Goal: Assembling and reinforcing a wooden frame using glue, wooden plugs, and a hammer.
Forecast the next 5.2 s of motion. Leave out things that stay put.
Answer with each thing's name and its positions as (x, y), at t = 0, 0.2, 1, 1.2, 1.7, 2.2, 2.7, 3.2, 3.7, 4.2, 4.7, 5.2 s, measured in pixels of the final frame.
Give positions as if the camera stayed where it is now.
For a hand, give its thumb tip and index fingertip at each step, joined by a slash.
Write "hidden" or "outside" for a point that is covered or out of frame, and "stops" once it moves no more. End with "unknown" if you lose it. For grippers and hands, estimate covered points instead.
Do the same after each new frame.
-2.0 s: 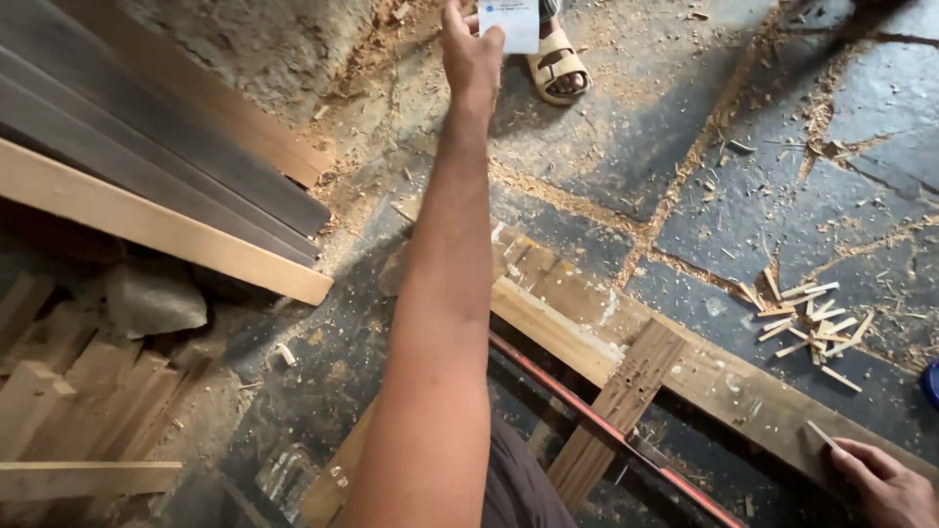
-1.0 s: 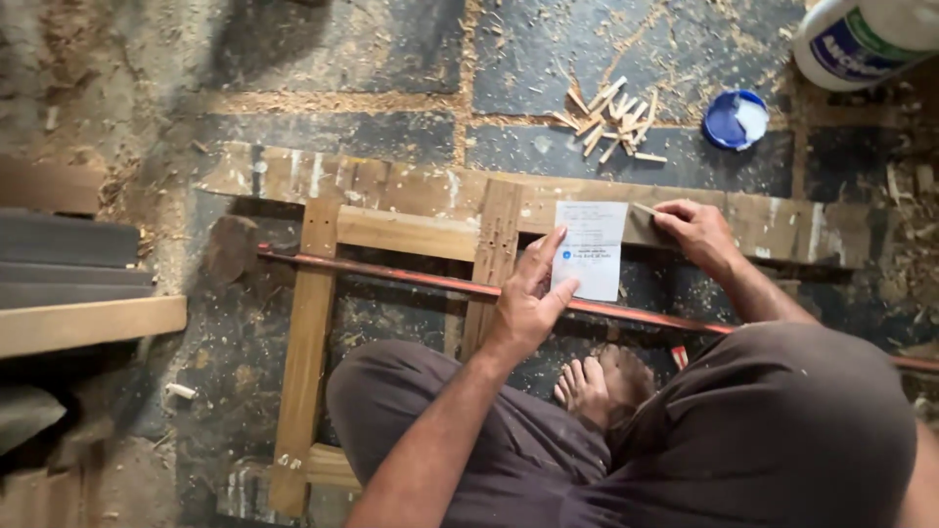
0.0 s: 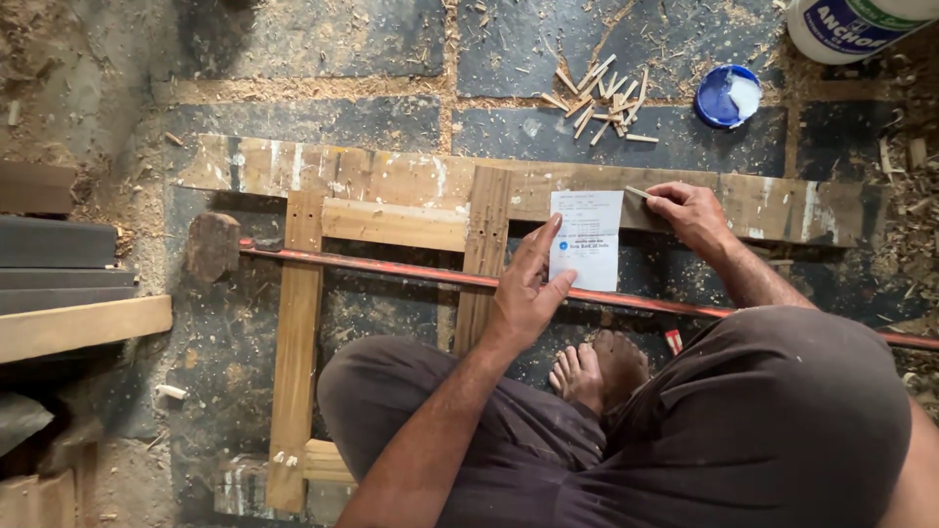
left hand: (572, 273)/(555, 215) (572, 275)/(555, 215) (573, 276)/(557, 216) (573, 276)/(557, 216) (572, 277)/(552, 216) (569, 279)/(548, 219) (595, 324)/(577, 311) (597, 309)/(579, 303) (584, 298)/(580, 286) (577, 267)/(554, 206) (574, 288)/(572, 273) (591, 314)/(580, 303)
right hand: (652, 201)/(647, 194) (651, 202)/(647, 195) (652, 202)/(649, 195) (653, 203)/(649, 195) (652, 204)/(648, 196) (648, 205)/(646, 198) (649, 201)/(646, 194) (648, 200)/(643, 195) (633, 235)/(604, 242) (620, 232)/(626, 247) (619, 237)/(617, 238) (617, 240)/(610, 238)

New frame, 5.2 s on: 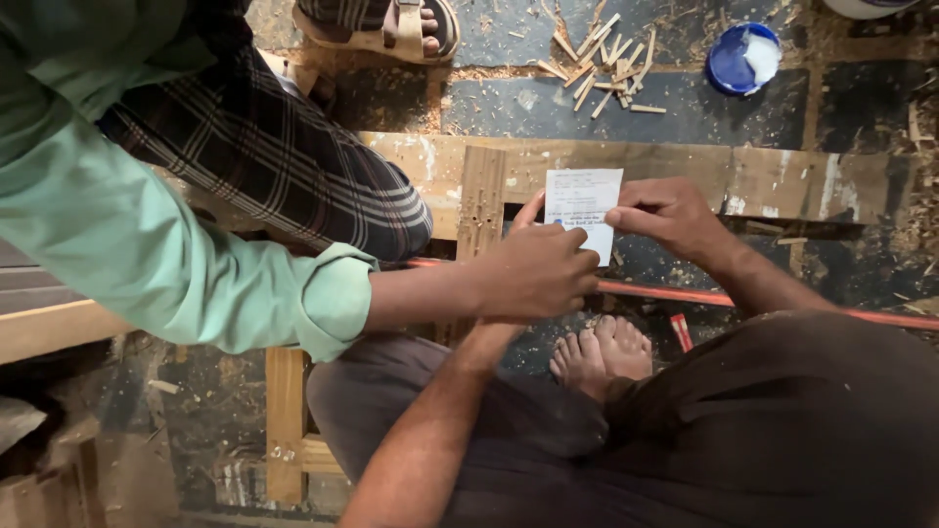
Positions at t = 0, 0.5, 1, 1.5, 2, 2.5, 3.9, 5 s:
white printed paper slip: (582, 214) (585, 211) (588, 209) (589, 207) (587, 208) (586, 206) (533, 180) hidden
left hand: (583, 296)/(572, 284) (568, 244)/(548, 191) (567, 243)/(551, 193) (565, 243)/(553, 194) (562, 244)/(554, 194) (560, 242)/(553, 193) (521, 219)/(506, 175) (470, 205)/(459, 176)
right hand: (614, 215)/(606, 213) (618, 212)/(613, 215) (620, 209)/(614, 208) (620, 207)/(618, 211) (617, 207)/(617, 214) (616, 205)/(617, 214) (638, 217)/(652, 163) (713, 95)/(718, 95)

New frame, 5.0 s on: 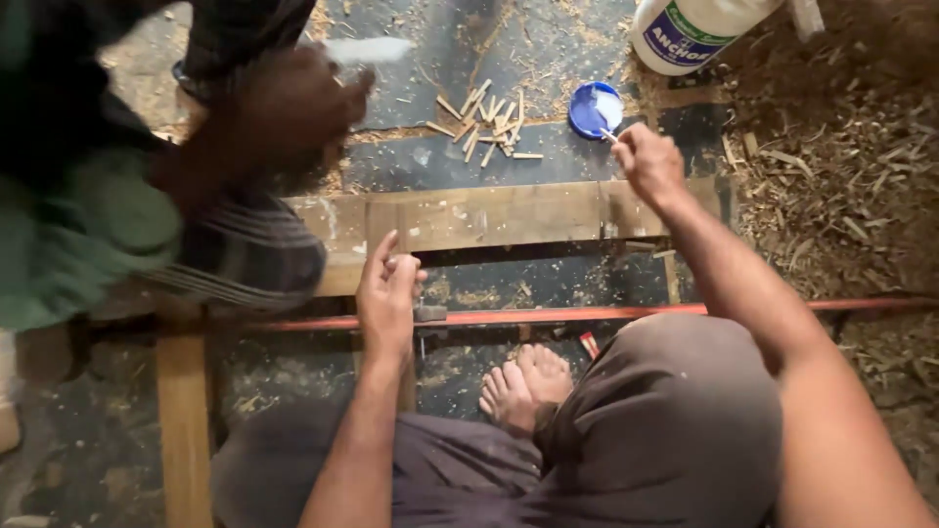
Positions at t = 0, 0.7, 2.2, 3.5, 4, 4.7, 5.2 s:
small wooden peg: (609, 136) (609, 105) (319, 233) (324, 236) (321, 246) hidden hidden
red-handled claw hammer: (590, 345) (590, 345) hidden hidden (601, 217) (342, 245) (308, 270)
left hand: (408, 260)/(395, 234) (441, 255)/(435, 232) (303, 229)/(292, 227) (362, 218)/(352, 217) (369, 225)/(361, 228) (357, 233)/(345, 223) (312, 266)/(306, 258)
right hand: (616, 141)/(620, 140) (617, 109)/(625, 110) (687, 306)/(703, 303) (713, 289)/(716, 263) (663, 255)/(670, 244) (438, 230)/(432, 213) (397, 255)/(387, 235)

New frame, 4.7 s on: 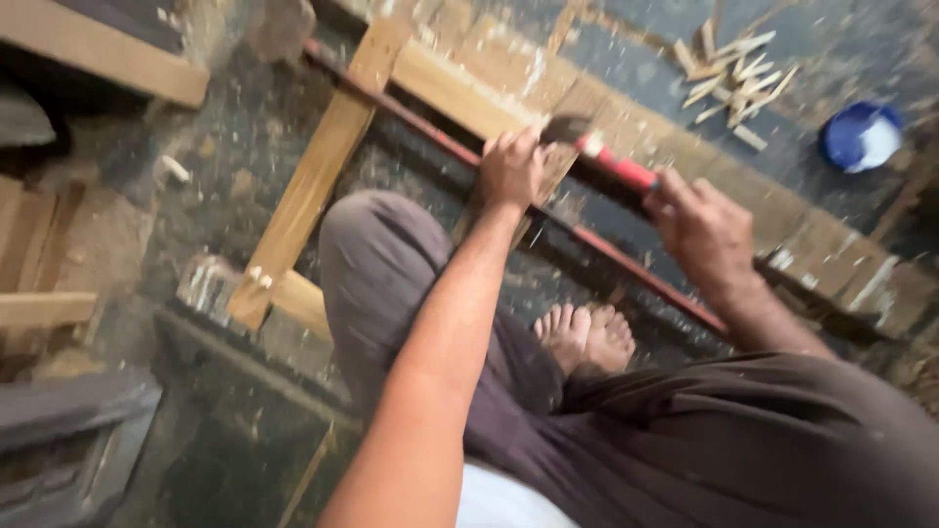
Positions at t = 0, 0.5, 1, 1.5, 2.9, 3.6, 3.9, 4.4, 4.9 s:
red-handled claw hammer: (619, 166) (543, 162) (586, 156) (583, 160) (590, 162) (585, 163) (585, 164) (593, 171) (582, 158)
left hand: (543, 150)/(538, 134) (481, 153)/(481, 142) (464, 137)/(463, 110) (461, 46)/(460, 30) (441, 49)/(432, 82) (422, 64)/(424, 58) (428, 82)/(427, 97) (432, 121)/(421, 123) (438, 145)/(426, 110)
right hand: (648, 202)/(655, 182) (592, 199)/(597, 176) (622, 205)/(624, 182) (609, 214)/(615, 174) (608, 218)/(605, 200) (603, 219)/(601, 204) (608, 219)/(607, 215) (602, 215)/(614, 221) (609, 196)/(619, 199)

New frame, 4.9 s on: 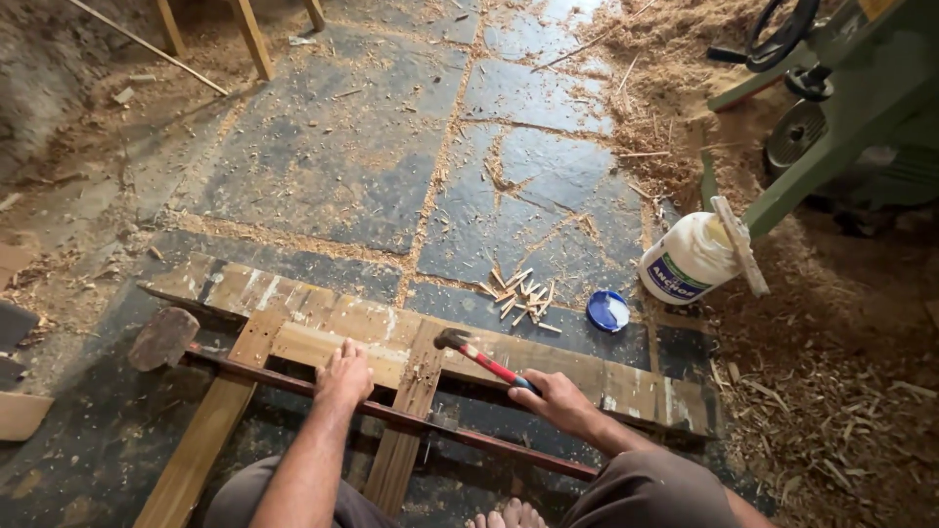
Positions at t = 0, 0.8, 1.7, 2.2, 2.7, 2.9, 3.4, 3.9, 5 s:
red-handled claw hammer: (489, 364) (540, 337) (565, 373) (497, 375) (505, 378) (562, 378) (595, 377) stops
left hand: (370, 373)/(357, 346) (398, 379)/(389, 342) (400, 373)/(396, 332) (399, 377)/(396, 335) (394, 377)/(388, 336) (392, 371)/(382, 336) (418, 325)/(409, 308) (437, 321)/(431, 305) (449, 319)/(444, 305)
right hand: (512, 391)/(522, 392) (551, 370)/(552, 367) (542, 384)/(546, 379) (523, 396)/(539, 393) (532, 406)/(552, 400) (586, 402)/(602, 392) (598, 328)/(598, 328) (577, 310)/(578, 308) (672, 318)/(672, 317)

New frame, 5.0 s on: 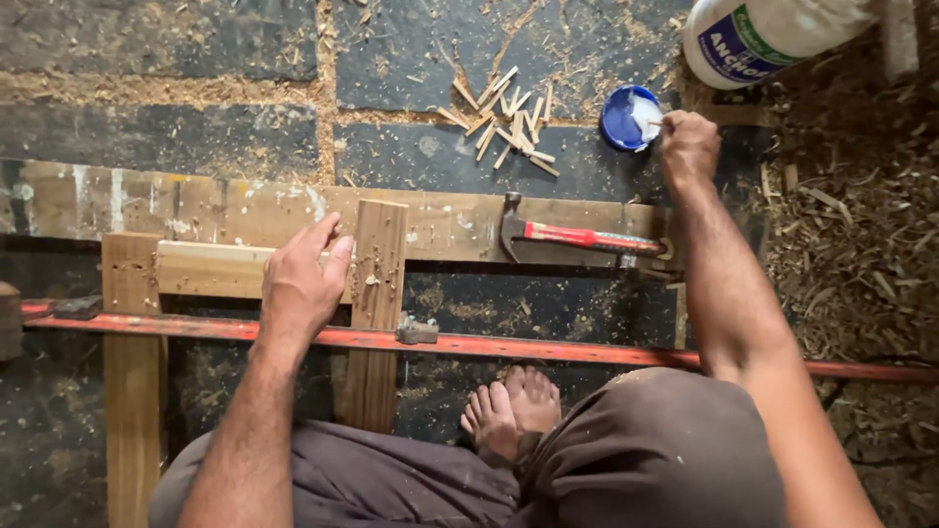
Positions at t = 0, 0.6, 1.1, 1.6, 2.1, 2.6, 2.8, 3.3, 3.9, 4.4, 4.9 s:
red-handled claw hammer: (578, 236) (578, 236) (578, 236) (569, 245) (588, 246) (404, 200) (292, 225) (155, 274) (144, 255) (168, 254) (113, 240)
small wooden peg: (654, 122) (665, 139) (532, 200) (365, 276) (256, 252) (151, 273) (150, 272) (139, 279) (125, 287) stops
left hand: (346, 242)/(333, 216) (345, 236)/(332, 210) (494, 305)/(500, 263) (381, 269)/(376, 265) (232, 242)/(223, 243) (142, 260)/(129, 267) (147, 260)/(135, 266) (143, 261)/(140, 266) (43, 367)/(22, 367) (88, 386)/(130, 397) (79, 392)/(131, 399)
right hand: (663, 120)/(663, 117) (681, 139)/(679, 154) (516, 261)/(518, 269) (557, 283)/(571, 244) (586, 285)/(593, 276) (439, 272)/(470, 271) (315, 293)/(355, 292) (179, 325)/(216, 301) (164, 322)/(197, 302) (192, 309)/(222, 300) (140, 335)/(155, 317)

